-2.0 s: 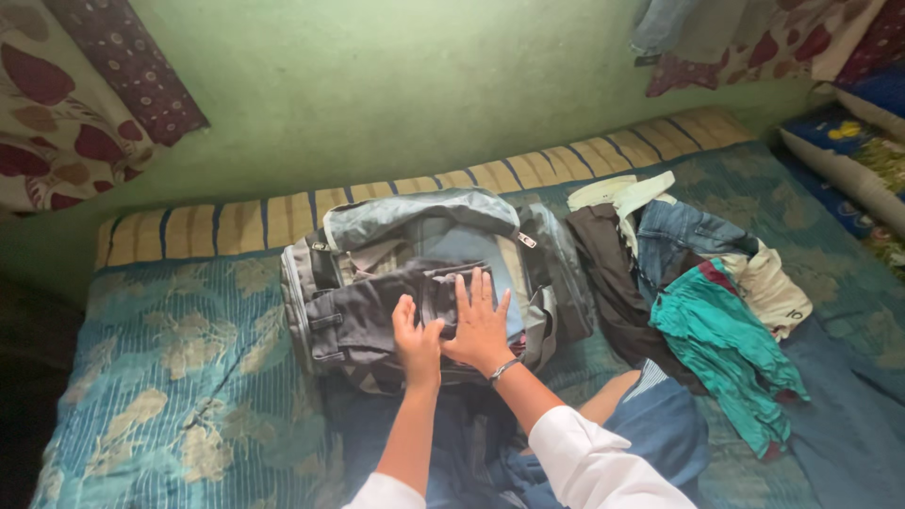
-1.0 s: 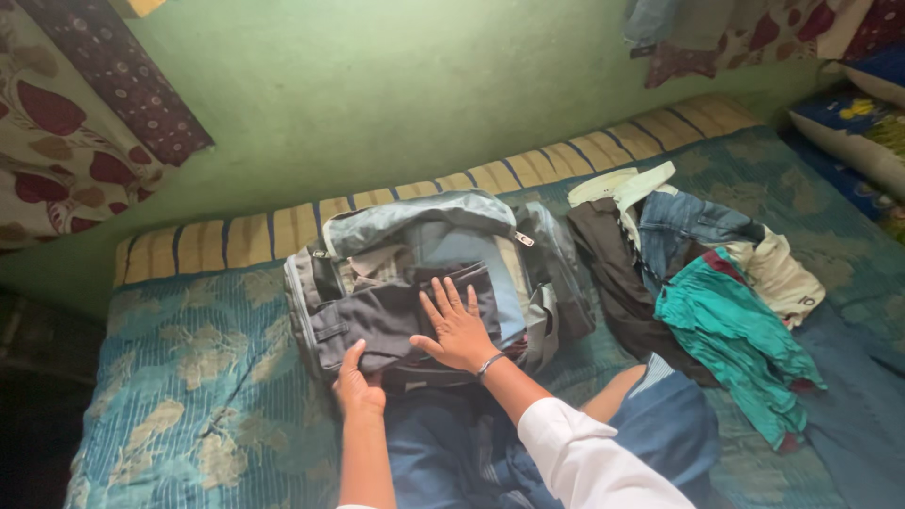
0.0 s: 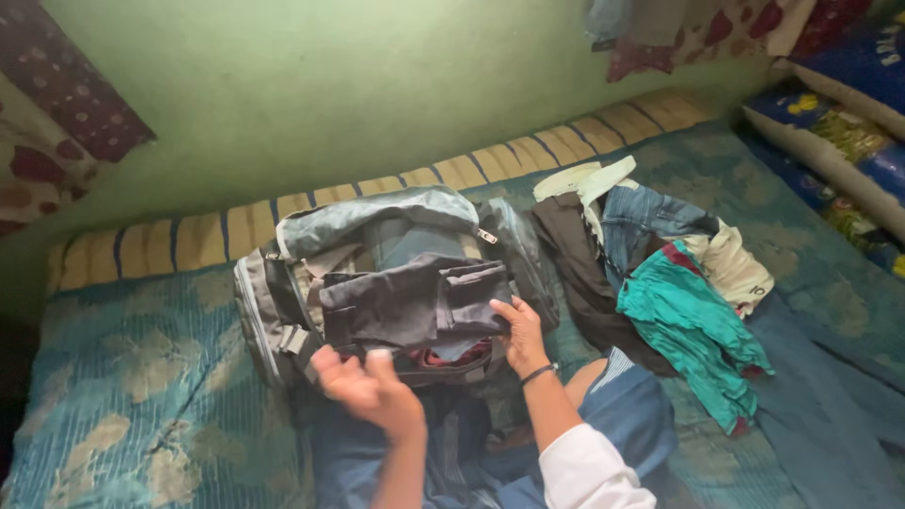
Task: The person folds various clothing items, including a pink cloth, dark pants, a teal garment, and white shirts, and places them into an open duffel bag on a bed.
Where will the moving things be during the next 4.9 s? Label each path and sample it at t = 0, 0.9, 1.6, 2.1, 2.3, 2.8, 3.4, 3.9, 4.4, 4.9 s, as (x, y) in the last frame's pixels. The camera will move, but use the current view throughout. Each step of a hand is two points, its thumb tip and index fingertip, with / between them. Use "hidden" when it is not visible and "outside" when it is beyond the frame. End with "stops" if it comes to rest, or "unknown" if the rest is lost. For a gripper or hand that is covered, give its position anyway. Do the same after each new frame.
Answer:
dark grey pants: (414, 303) (392, 320) (387, 322) (441, 295) (456, 308) (442, 292) (430, 284) (421, 297) (413, 297) (409, 296)
left hand: (379, 358)/(337, 355) (408, 316)/(428, 293) (433, 312)/(423, 300) (486, 328)/(471, 298) (511, 313)/(497, 287) (463, 309)/(464, 295) (413, 322)/(413, 297) (402, 324)/(378, 314) (391, 349)/(395, 344) (422, 320)/(403, 309)
right hand: (495, 304)/(499, 296) (435, 328)/(461, 283) (452, 323)/(462, 293) (497, 296)/(495, 282) (509, 312)/(508, 302) (461, 328)/(466, 304) (429, 327)/(431, 293) (439, 298)/(436, 275) (388, 349)/(406, 263) (408, 342)/(415, 264)

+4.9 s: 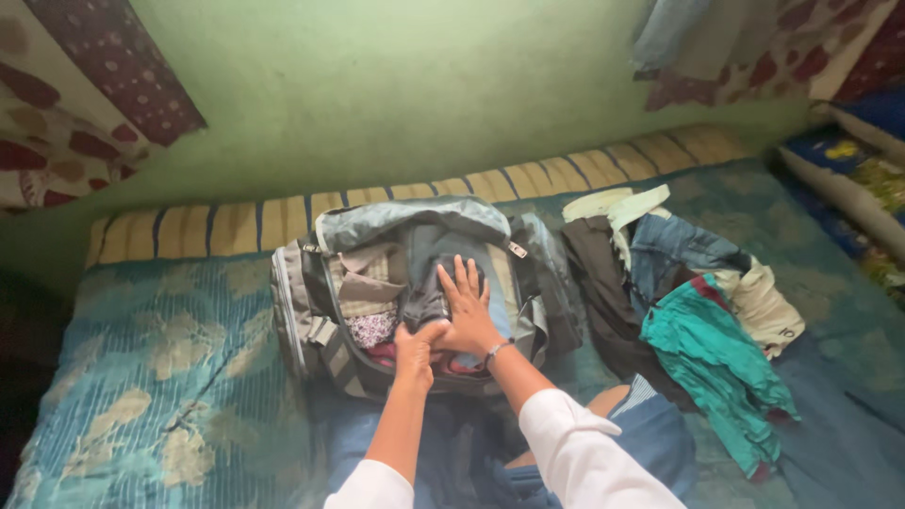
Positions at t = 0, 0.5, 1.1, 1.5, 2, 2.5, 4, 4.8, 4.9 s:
dark grey pants: (431, 298) (500, 338) (522, 420) (509, 428) (626, 400) (631, 395) hidden (514, 333) (514, 327)
left hand: (444, 323)/(423, 311) (495, 392)/(490, 357) (515, 461)/(484, 405) (522, 470)/(479, 405) (509, 376)/(494, 346) (502, 397)/(486, 368) (581, 398)/(566, 360) (516, 362)/(491, 326) (524, 350)/(491, 326)
right hand: (426, 344)/(441, 267) (477, 405)/(510, 322) (531, 421)/(538, 389) (526, 442)/(523, 418) (638, 409)/(655, 392) (647, 402)/(653, 386) (481, 344)/(484, 346) (530, 350)/(528, 321) (533, 344)/(533, 320)

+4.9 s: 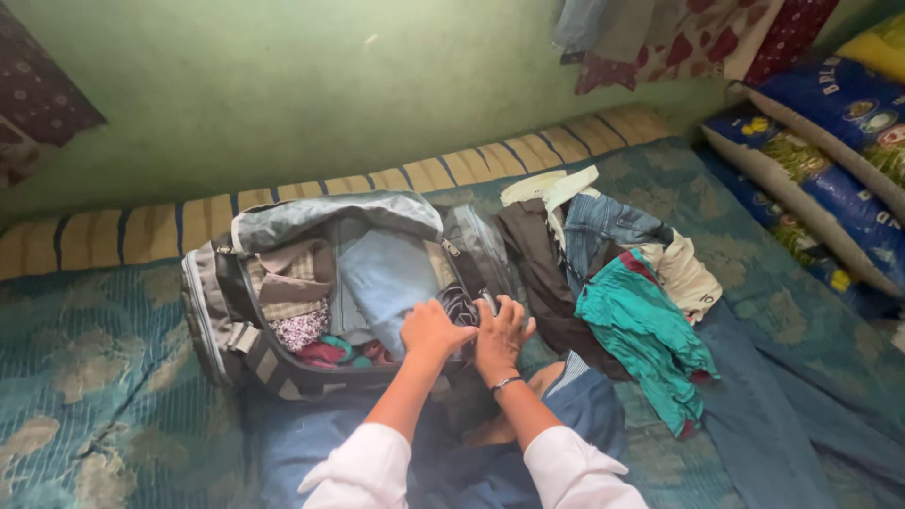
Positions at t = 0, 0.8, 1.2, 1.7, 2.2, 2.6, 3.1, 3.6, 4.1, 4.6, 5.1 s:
dark grey pants: (458, 307) (439, 293) hidden hidden hidden hidden hidden hidden hidden hidden hidden
teal shorts with pink trim: (643, 331) (643, 331) (643, 331) (643, 331) (656, 325) (546, 303) (464, 401) (426, 409) (412, 397) (407, 412) (415, 411)
left hand: (467, 329)/(434, 307) (445, 301)/(438, 300) (472, 299)/(472, 301) (473, 309)/(470, 301) (431, 441)/(432, 429) (461, 388)/(440, 346) (373, 351)/(386, 351) (349, 355)/(357, 344) (336, 382)/(345, 352) (326, 404)/(346, 380) (347, 411)/(336, 387)
right hand: (479, 322)/(477, 298) (479, 333)/(484, 338) (485, 327)/(487, 334) (508, 334)/(510, 330) (599, 308)/(604, 305) (594, 322)/(582, 303) (518, 382)/(519, 307) (474, 335)/(472, 318) (503, 373)/(487, 349) (516, 399)/(508, 391) (516, 397)/(538, 377)

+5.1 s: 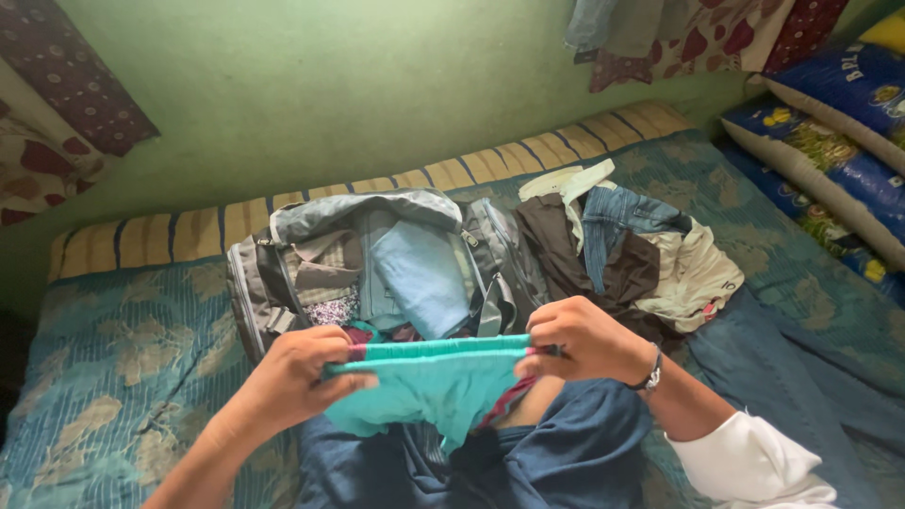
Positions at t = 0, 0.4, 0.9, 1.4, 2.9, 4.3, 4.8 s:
teal shorts with pink trim: (428, 383) (442, 357) (461, 364) (455, 369) (438, 384) (409, 285) (416, 288)
left hand: (368, 386)/(358, 365) (373, 349)/(355, 324) (397, 398)/(385, 369) (396, 355)/(384, 348) (441, 354)/(425, 296) (333, 297)/(334, 285) (376, 334)/(363, 299)
right hand: (524, 374)/(545, 355) (546, 311)/(553, 293) (566, 322)/(549, 304) (561, 322)/(544, 301) (450, 361)/(447, 316) (493, 265)/(492, 268) (499, 274)/(500, 279)

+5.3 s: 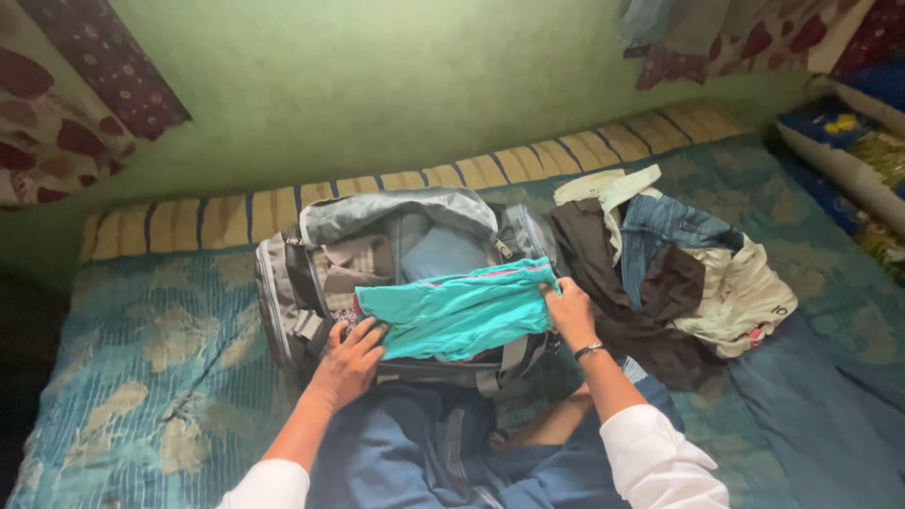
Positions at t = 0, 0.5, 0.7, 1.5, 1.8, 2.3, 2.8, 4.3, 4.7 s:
teal shorts with pink trim: (455, 310) (456, 312) (454, 312) (453, 314) (451, 307) (458, 307) (462, 308) (481, 306) (501, 314)
left hand: (376, 357)/(382, 348) (438, 332)/(433, 318) (447, 341)/(425, 287) (414, 365)/(379, 347) (407, 341)/(399, 351) (404, 344)/(397, 348) (383, 361)/(379, 357) (406, 330)/(418, 322) (477, 333)/(469, 294)
right hand: (542, 283)/(552, 288) (489, 310)/(496, 291) (480, 320)/(485, 286) (481, 325)/(487, 284) (449, 347)/(450, 310) (421, 363)/(414, 326) (435, 326)/(429, 313) (438, 341)/(451, 330) (478, 353)/(478, 349)

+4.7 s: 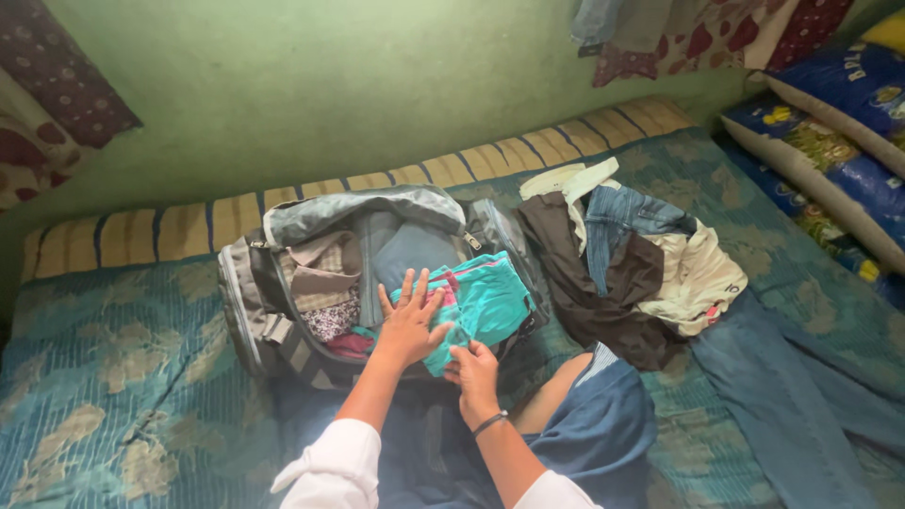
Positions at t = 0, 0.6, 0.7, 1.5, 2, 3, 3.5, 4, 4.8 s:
teal shorts with pink trim: (474, 305) (459, 301) (460, 300) (498, 285) (496, 289) (415, 357) (416, 368) (428, 386) (487, 375)
left hand: (451, 325)/(441, 287) (418, 342)/(389, 327) (423, 346)/(400, 338) (511, 306)/(498, 276) (509, 314)/(491, 281) (374, 362)/(400, 326) (369, 374)/(402, 345) (378, 375)/(417, 350) (465, 380)/(482, 353)
right hand: (452, 345)/(453, 341) (462, 348)/(469, 330) (438, 350)/(442, 321) (530, 319)/(519, 313) (505, 312)/(530, 304) (431, 432)/(462, 370) (444, 424)/(464, 355) (457, 370)/(456, 356) (503, 393)/(498, 355)

